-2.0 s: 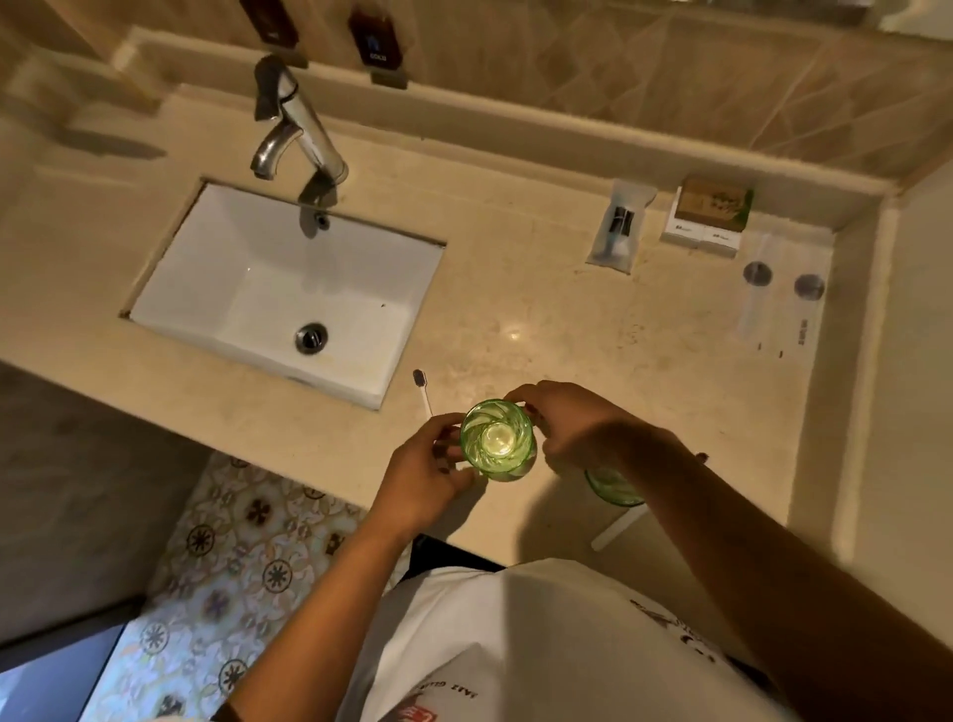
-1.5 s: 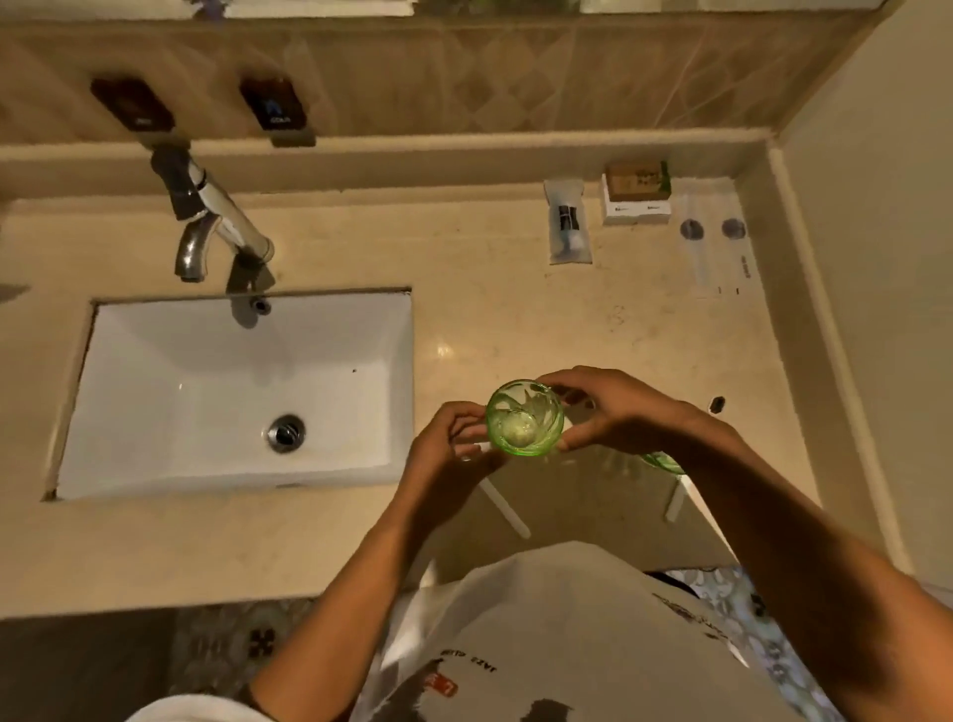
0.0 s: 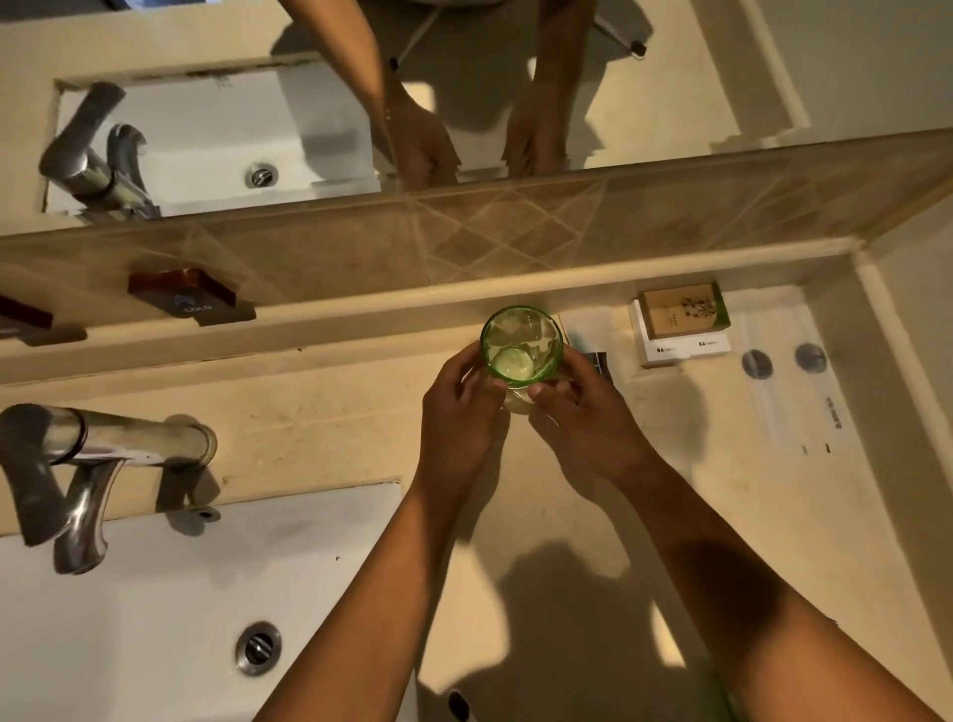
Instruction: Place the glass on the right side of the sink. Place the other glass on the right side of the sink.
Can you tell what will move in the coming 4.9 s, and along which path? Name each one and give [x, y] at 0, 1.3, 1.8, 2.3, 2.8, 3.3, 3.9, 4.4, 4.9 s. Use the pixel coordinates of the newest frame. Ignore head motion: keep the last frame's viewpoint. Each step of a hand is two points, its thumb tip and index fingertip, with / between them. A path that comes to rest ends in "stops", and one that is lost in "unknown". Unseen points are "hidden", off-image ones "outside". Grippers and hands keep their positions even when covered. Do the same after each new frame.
green drinking glass: [721, 697] [721, 697] [721, 697] [736, 677] [627, 649] [464, 467] [431, 375] [421, 346] [420, 344]
left hand: [502, 382]/[494, 342] [556, 529]/[568, 491] [669, 696]/[699, 670] outside/[735, 718] outside/[603, 701] [436, 545]/[413, 489] [410, 427]/[388, 383] [408, 401]/[383, 348] [407, 399]/[381, 350]
right hand: [536, 389]/[536, 354] [632, 483]/[618, 452] outside/[913, 692] outside/[791, 692] outside/[665, 628] [498, 533]/[505, 475] [456, 422]/[457, 376] [443, 401]/[448, 347] [440, 397]/[448, 344]

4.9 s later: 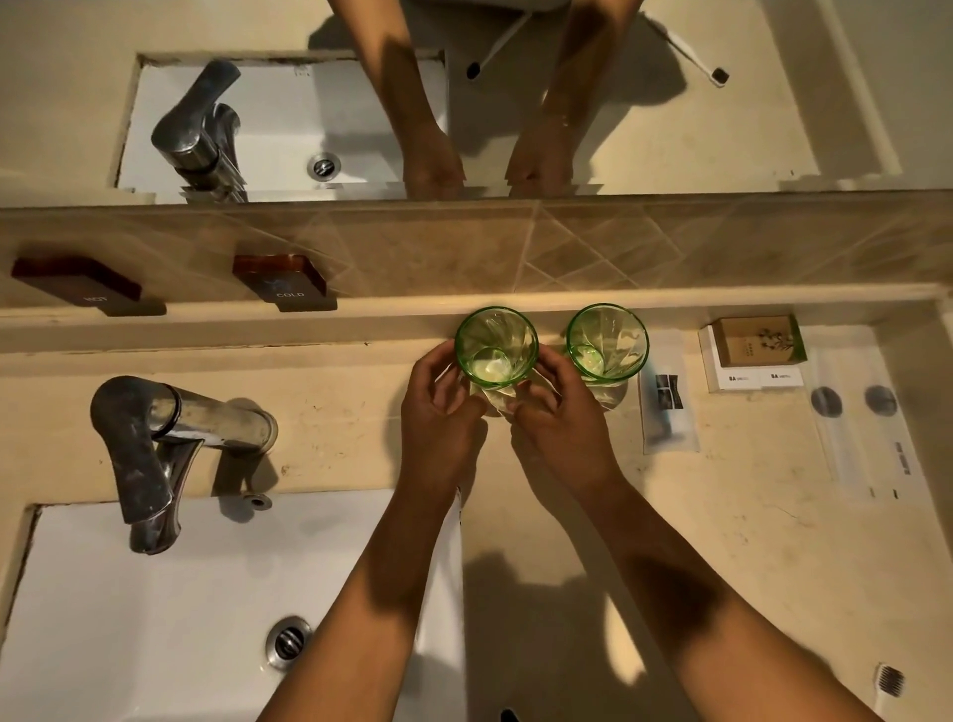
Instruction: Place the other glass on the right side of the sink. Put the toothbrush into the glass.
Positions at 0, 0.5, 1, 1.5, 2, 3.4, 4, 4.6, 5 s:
white toothbrush with black bristles: [883, 697] [883, 697] [883, 697] outside [762, 531] [662, 317] [691, 328] [679, 312] [679, 312]
white toothbrush with black bristles: [509, 716] [509, 716] [509, 716] [509, 716] [509, 716] [509, 716] [509, 716] outside [547, 698]
left hand: [484, 405]/[460, 353] [491, 475]/[489, 432] [591, 591]/[572, 555] [600, 608]/[589, 522] [547, 523]/[506, 475] [541, 504]/[501, 463] [542, 503]/[500, 461] [543, 506]/[505, 467] [549, 503]/[512, 468]
right hand: [517, 406]/[528, 353] [570, 460]/[561, 437] [900, 703]/[915, 693] outside [772, 487]/[760, 499] [642, 294]/[639, 304] [658, 296]/[650, 316] outside outside

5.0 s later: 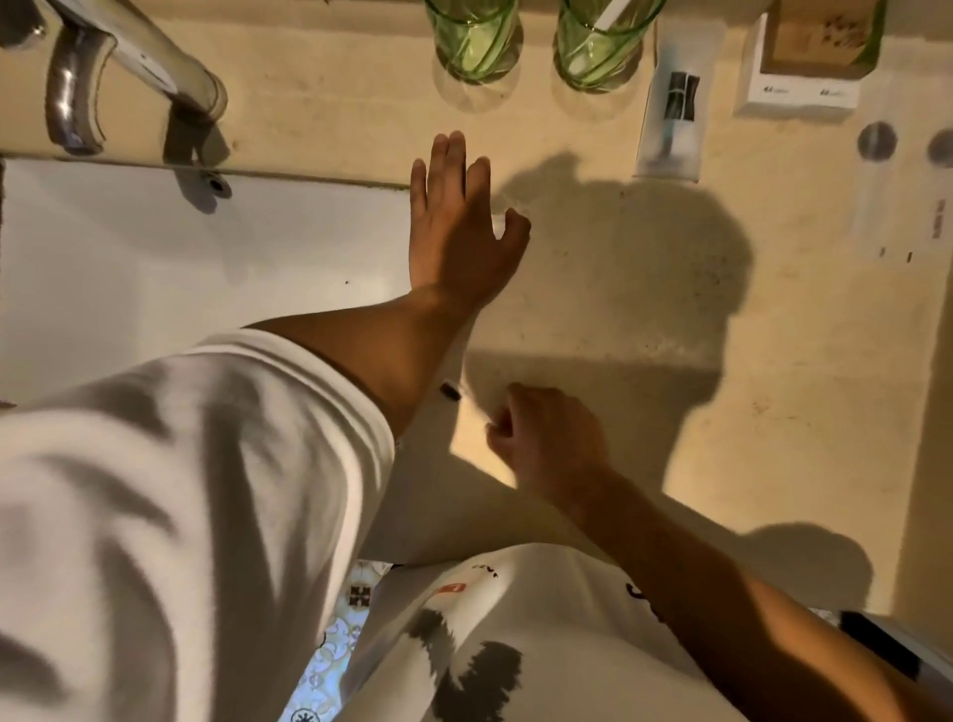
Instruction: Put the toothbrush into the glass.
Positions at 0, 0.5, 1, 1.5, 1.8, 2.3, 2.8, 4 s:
white toothbrush with black bristles: [491, 421] [589, 181] outside outside outside outside outside outside
right hand: [487, 418]/[506, 413] [595, 132]/[591, 147] outside outside outside outside outside outside

